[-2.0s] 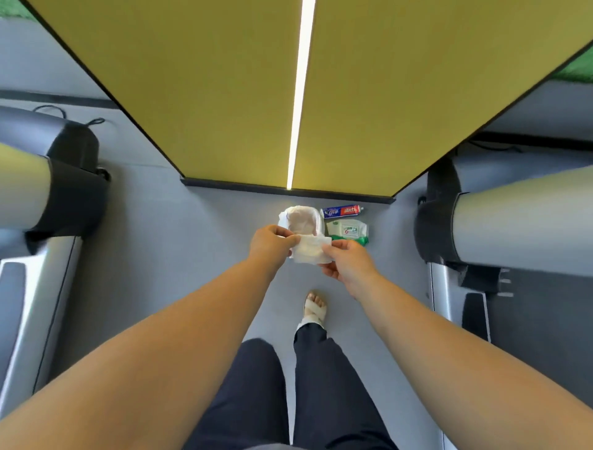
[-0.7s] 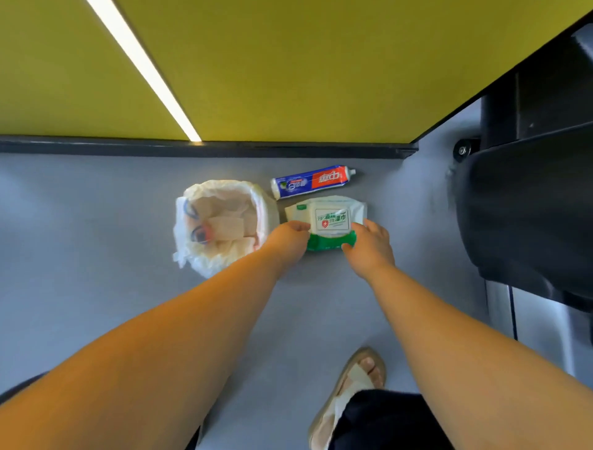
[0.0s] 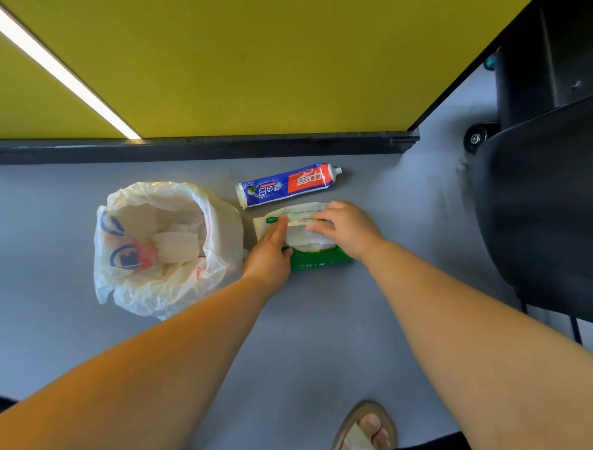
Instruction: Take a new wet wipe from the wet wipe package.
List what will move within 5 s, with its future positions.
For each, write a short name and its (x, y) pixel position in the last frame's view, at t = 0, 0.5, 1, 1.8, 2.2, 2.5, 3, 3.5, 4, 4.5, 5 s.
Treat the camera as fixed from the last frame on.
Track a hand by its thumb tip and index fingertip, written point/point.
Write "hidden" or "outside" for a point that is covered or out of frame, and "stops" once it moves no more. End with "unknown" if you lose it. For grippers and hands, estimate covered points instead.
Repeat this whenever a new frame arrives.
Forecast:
green and white wet wipe package: (306, 238) (304, 240) (306, 239) (308, 239) (310, 240) (311, 241) (315, 247) stops
white wet wipe sheet: hidden hidden hidden hidden (315, 230) (319, 219) (324, 219) (312, 222) (314, 227) (316, 235) (316, 220)
left hand: (288, 247)/(285, 212) (294, 243)/(290, 214) (293, 243)/(294, 215) (298, 251)/(293, 217) (300, 245)/(296, 214) (303, 227)/(298, 209) (326, 214)/(316, 203) (304, 201)/(305, 211) (310, 205)/(308, 219) (320, 220)/(311, 221) (299, 202)/(291, 203)
right hand: (306, 224)/(310, 213) (306, 221)/(306, 217) (310, 225)/(316, 235) (308, 225)/(311, 225) (305, 220)/(309, 216) (320, 208)/(322, 208) (318, 208)/(319, 208) (318, 220)/(324, 214) (320, 220)/(326, 216) (319, 230)/(322, 225) (334, 215)/(337, 207)

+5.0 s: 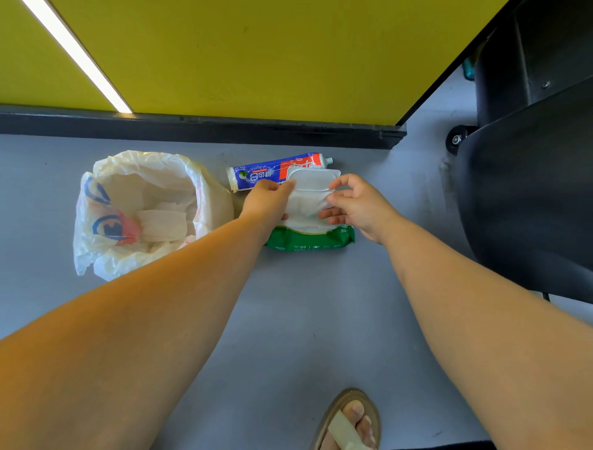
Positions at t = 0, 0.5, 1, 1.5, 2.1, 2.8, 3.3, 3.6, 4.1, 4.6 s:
green and white wet wipe package: (307, 229) (308, 225) (314, 229) (311, 233) (311, 233) (311, 233) (318, 235) (305, 236) (312, 235) (315, 230)
white wet wipe sheet: (308, 204) (312, 199) (320, 193) (316, 209) (326, 190) (275, 162) (296, 233) (290, 233) (282, 248) (285, 244)
crumpled white wet wipe: hidden hidden hidden hidden hidden (407, 195) (333, 198) (320, 225) (313, 221) (312, 217)
left hand: (291, 185)/(283, 187) (289, 194)/(284, 192) (280, 196)/(289, 192) (286, 181)/(294, 174) (306, 186)/(301, 179) (262, 162)/(273, 156) (304, 216)/(310, 211) (294, 211)/(283, 213) (294, 224)/(286, 227) (293, 217)/(291, 218)
right hand: (325, 199)/(329, 190) (331, 186)/(332, 189) (342, 162)/(345, 166) (317, 218)/(321, 206) (348, 174)/(346, 174) (421, 151)/(390, 175) (336, 196)/(337, 182) (312, 237)/(316, 217) (322, 216)/(315, 215) (320, 218)/(315, 217)

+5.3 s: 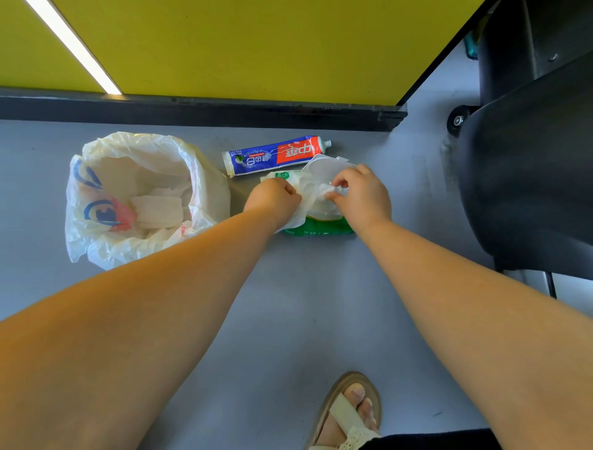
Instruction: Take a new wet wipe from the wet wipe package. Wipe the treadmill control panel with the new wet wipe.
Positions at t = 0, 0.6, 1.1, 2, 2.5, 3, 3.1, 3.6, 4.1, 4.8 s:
green and white wet wipe package: (313, 206) (317, 204) (318, 205) (317, 204) hidden hidden hidden (328, 207) stops
white wet wipe sheet: (295, 212) (298, 212) (293, 238) (295, 215) hidden hidden hidden hidden hidden hidden
left hand: (293, 189)/(290, 194) (285, 190)/(286, 180) (293, 213)/(315, 186) (280, 186)/(294, 178) unknown
right hand: (330, 189)/(334, 182) (347, 161)/(352, 137) (336, 166)/(329, 158) (297, 181)/(293, 191) unknown

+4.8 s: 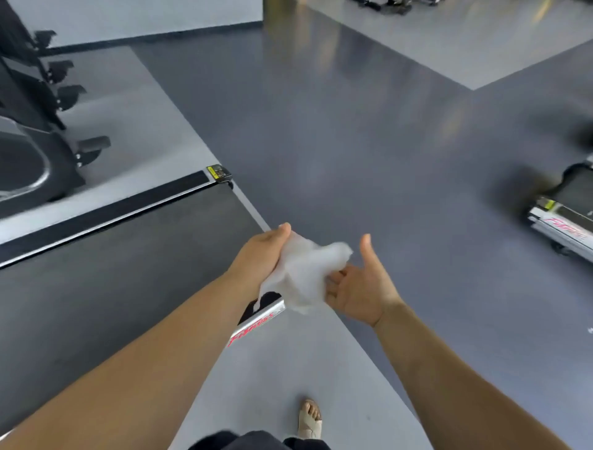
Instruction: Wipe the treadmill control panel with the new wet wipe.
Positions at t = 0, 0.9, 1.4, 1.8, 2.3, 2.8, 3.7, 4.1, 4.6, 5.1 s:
white wet wipe sheet: (304, 269) (201, 138) (130, 56) outside outside outside hidden hidden hidden hidden
left hand: (287, 221)/(295, 243) (180, 132)/(174, 126) (105, 44)/(108, 42) outside outside outside unknown
right hand: (353, 233)/(314, 257) (216, 126)/(210, 113) (130, 34)/(135, 39) outside outside outside unknown

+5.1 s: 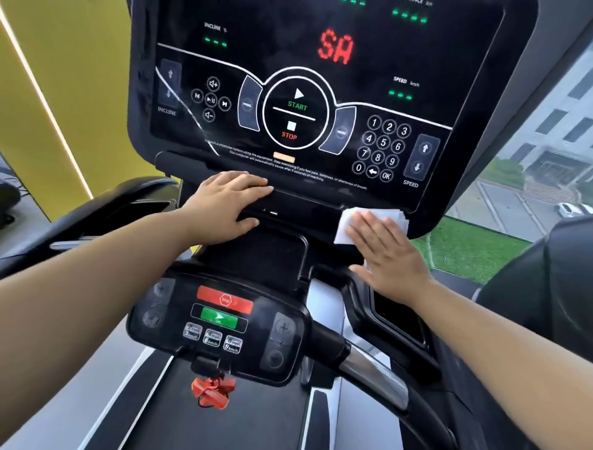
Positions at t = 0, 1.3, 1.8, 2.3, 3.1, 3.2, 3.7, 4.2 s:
white wet wipe sheet: (370, 227) (180, 166) (141, 121) (142, 75) outside outside outside outside
left hand: (260, 216)/(273, 179) (131, 167)/(139, 135) (124, 161)/(135, 154) (126, 151)/(145, 140) (137, 93)/(157, 84) (142, 85)/(158, 76) (171, 41)/(178, 30) (182, 29)/(190, 16)
right hand: (350, 260)/(349, 219) (179, 200)/(172, 160) (137, 148)/(122, 115) (143, 101)/(120, 64) (134, 30)/outside (134, 5)/outside outside outside

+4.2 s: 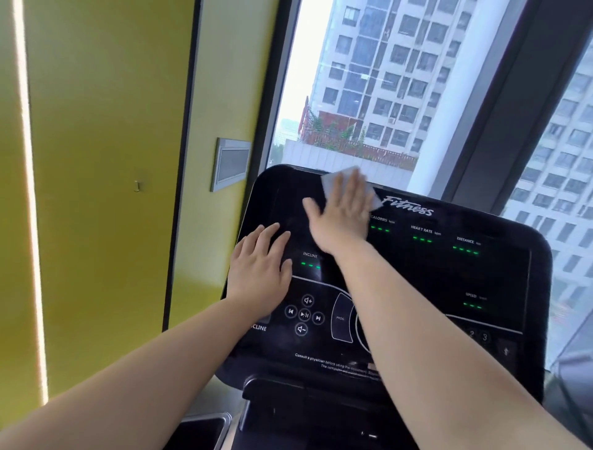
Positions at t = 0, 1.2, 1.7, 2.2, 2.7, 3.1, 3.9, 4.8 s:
white wet wipe sheet: (350, 190) (466, 215) (484, 219) (534, 263) (537, 257) (530, 319) (412, 238) (299, 242)
left hand: (288, 260)/(282, 241) (412, 266)/(392, 245) (433, 270)/(408, 234) (441, 280)/(427, 240) (444, 280)/(429, 240) (444, 281)/(430, 240) (348, 260)/(335, 237) (267, 275)/(263, 244)
right hand: (308, 198)/(341, 171) (428, 226)/(448, 196) (451, 227)/(469, 199) (497, 272)/(522, 246) (499, 260)/(525, 240) (491, 327)/(529, 301) (381, 258)/(397, 223) (281, 270)/(280, 232)

